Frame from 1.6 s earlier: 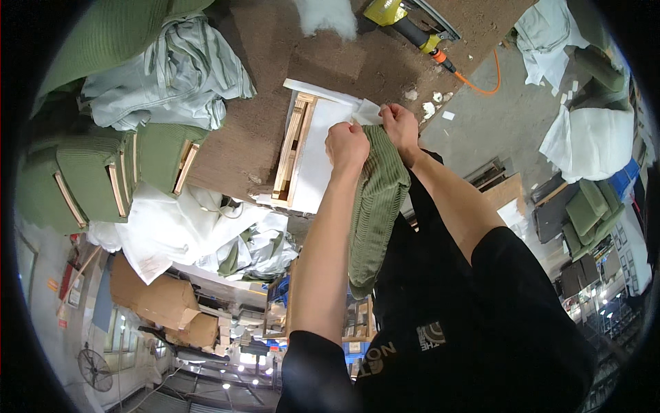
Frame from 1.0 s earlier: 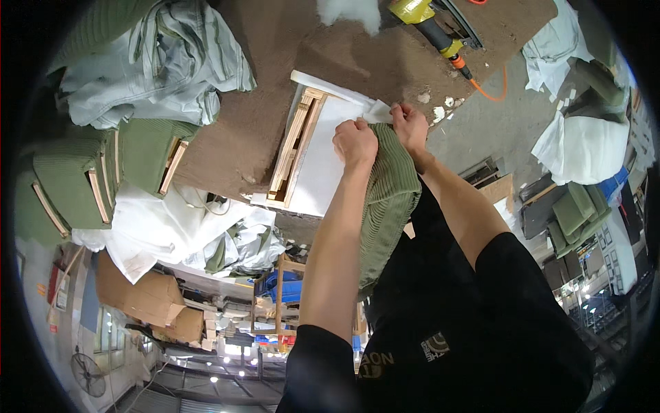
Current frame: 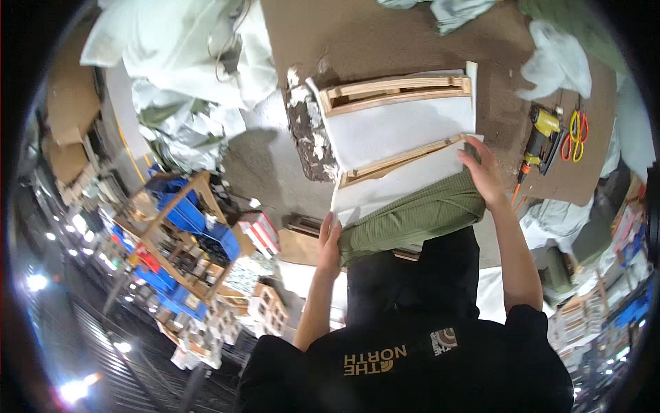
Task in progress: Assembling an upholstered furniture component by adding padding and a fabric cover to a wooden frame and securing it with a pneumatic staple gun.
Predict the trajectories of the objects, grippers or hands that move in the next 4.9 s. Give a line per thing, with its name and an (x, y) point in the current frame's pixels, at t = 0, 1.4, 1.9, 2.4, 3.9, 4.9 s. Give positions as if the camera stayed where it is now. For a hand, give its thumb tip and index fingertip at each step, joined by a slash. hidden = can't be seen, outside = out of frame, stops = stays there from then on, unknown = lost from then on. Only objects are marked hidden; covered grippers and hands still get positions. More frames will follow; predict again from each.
padded wooden frame with green corduroy cover: (407, 204) (314, 196) (334, 199) (337, 197) (344, 180) (329, 168)
left hand: (336, 224)/(329, 214) (347, 211)/(315, 194) (332, 204)/(338, 201) (307, 170)/(326, 180) (331, 156)/(351, 155) (295, 147)/(304, 144)
right hand: (461, 153)/(469, 142) (308, 217)/(283, 192) (316, 190)/(316, 183) (299, 158)/(316, 155) (322, 149)/(327, 143) (308, 125)/(319, 119)

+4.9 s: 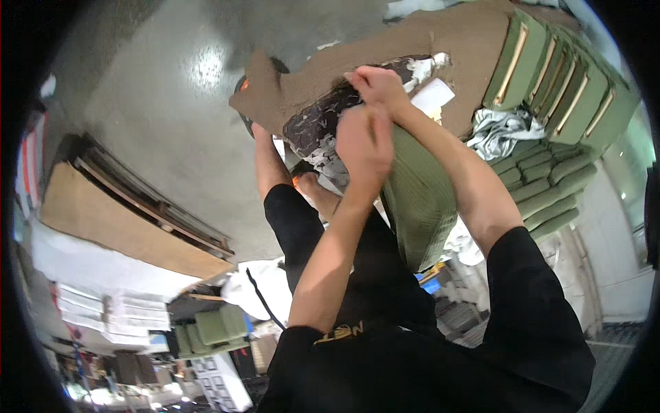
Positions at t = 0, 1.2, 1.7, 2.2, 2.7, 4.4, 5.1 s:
padded wooden frame with green corduroy cover: (418, 191) (404, 220) (419, 215) (404, 217) (400, 211) (406, 211) (412, 207)
left hand: (385, 118)/(379, 118) (457, 173)/(432, 161) (452, 197)/(451, 181) (417, 241)/(430, 220) (413, 209)/(409, 198) (424, 155)/(415, 139) (421, 221)/(405, 186)
right hand: (347, 75)/(358, 83) (399, 245)/(401, 228) (406, 232)/(406, 227) (369, 219)/(370, 206) (378, 209)/(374, 193) (405, 230)/(401, 221) (416, 221)/(408, 211)

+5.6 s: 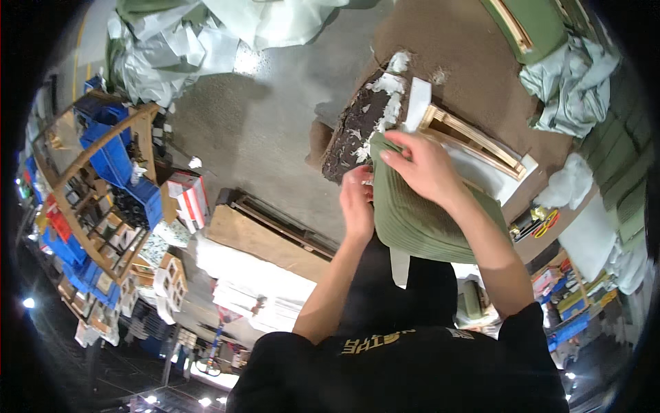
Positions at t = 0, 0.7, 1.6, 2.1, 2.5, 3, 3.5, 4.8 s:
padded wooden frame with green corduroy cover: (428, 212) (456, 201) (450, 187) (429, 182) (447, 167) (427, 165) (426, 160) (433, 213)
left hand: (351, 175)/(368, 169) (391, 156)/(407, 157) (374, 127)/(397, 141) (388, 166)/(417, 164) (393, 143)/(422, 152) (374, 135)/(395, 161) (380, 132)/(387, 152) (378, 169)/(361, 159)
right hand: (387, 156)/(389, 140) (388, 145)/(388, 135) (361, 112)/(373, 105) (448, 196)/(460, 185) (478, 137)/(477, 134) (441, 162)/(437, 150) (426, 204)/(422, 180) (468, 230)/(460, 221)

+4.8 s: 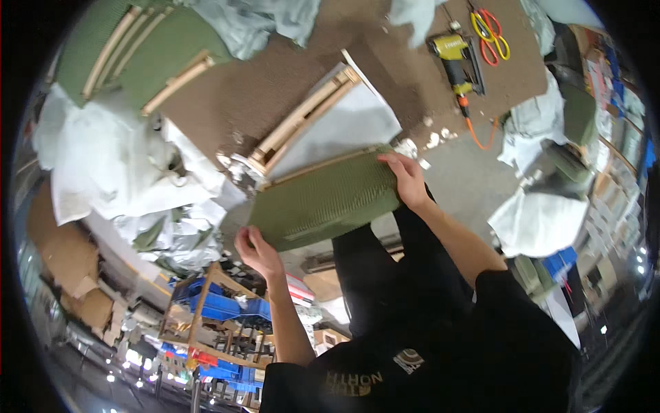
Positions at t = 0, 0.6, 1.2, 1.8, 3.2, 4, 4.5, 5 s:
padded wooden frame with green corduroy cover: (325, 198) (334, 213) (337, 178) (314, 202) (336, 183) (316, 187) (313, 192) (325, 185)
left hand: (249, 229)/(250, 227) (257, 227)/(267, 223) (269, 215)/(268, 219) (358, 136)/(353, 138) (381, 167)/(386, 155) (372, 141)/(388, 127) (371, 180)/(389, 156) (370, 177)/(389, 161)
right hand: (386, 163)/(381, 161) (393, 164)/(390, 166) (404, 122)/(399, 119) (390, 156)/(395, 134) (414, 181)/(422, 176) (381, 141)/(369, 129) (387, 142)/(379, 134) (387, 126)/(378, 122)

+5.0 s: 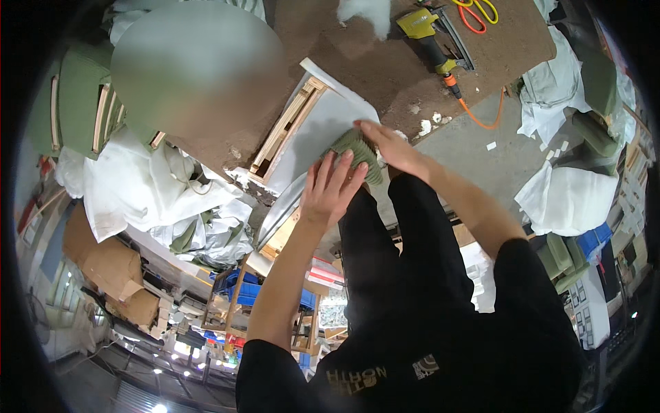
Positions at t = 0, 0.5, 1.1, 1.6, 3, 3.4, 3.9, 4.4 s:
padded wooden frame with green corduroy cover: (307, 194) (324, 173) (312, 197) (312, 203) (327, 201) (309, 224) (302, 223) (337, 189)
yellow pneumatic staple gun: (431, 38) (435, 39) (433, 137) (417, 153) (292, 111) (296, 116) stops
left hand: (349, 182)/(362, 166) (324, 176)/(330, 158) (361, 177)/(367, 159) (373, 175)/(380, 164) (389, 182)/(387, 171) (312, 262)/(294, 265) (324, 255)/(310, 255) (294, 245)/(290, 231)
right hand: (365, 126)/(361, 120) (406, 63)/(420, 33) (421, 159)/(427, 141) (430, 173)/(431, 151) (314, 125)/(297, 101) (328, 233)/(297, 219) (310, 229)/(289, 214) (296, 232)/(292, 217)

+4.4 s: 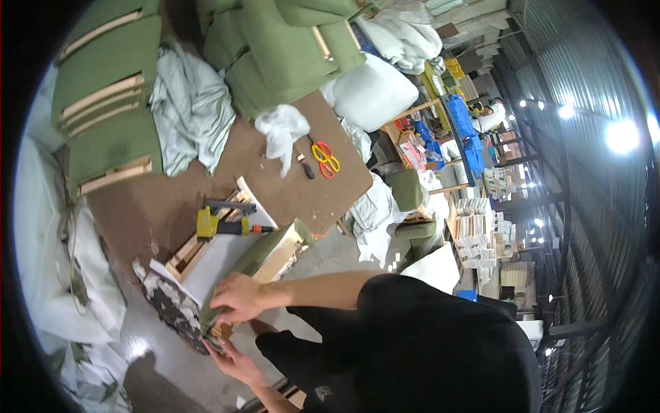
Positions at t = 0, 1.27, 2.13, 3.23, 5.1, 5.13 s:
padded wooden frame with green corduroy cover: (263, 268) (253, 268) (254, 270) (228, 300) (222, 297) (221, 295)
left hand: (217, 345)/(205, 339) (192, 332)/(191, 322) (197, 318)/(201, 312) (221, 342)/(217, 341) (209, 305)/(199, 298) (209, 304)/(199, 299)
right hand: (224, 320)/(216, 307) (201, 331)/(193, 325) (201, 315)/(209, 315) (226, 327)/(213, 324) (209, 295)/(202, 301) (209, 293)/(201, 299)

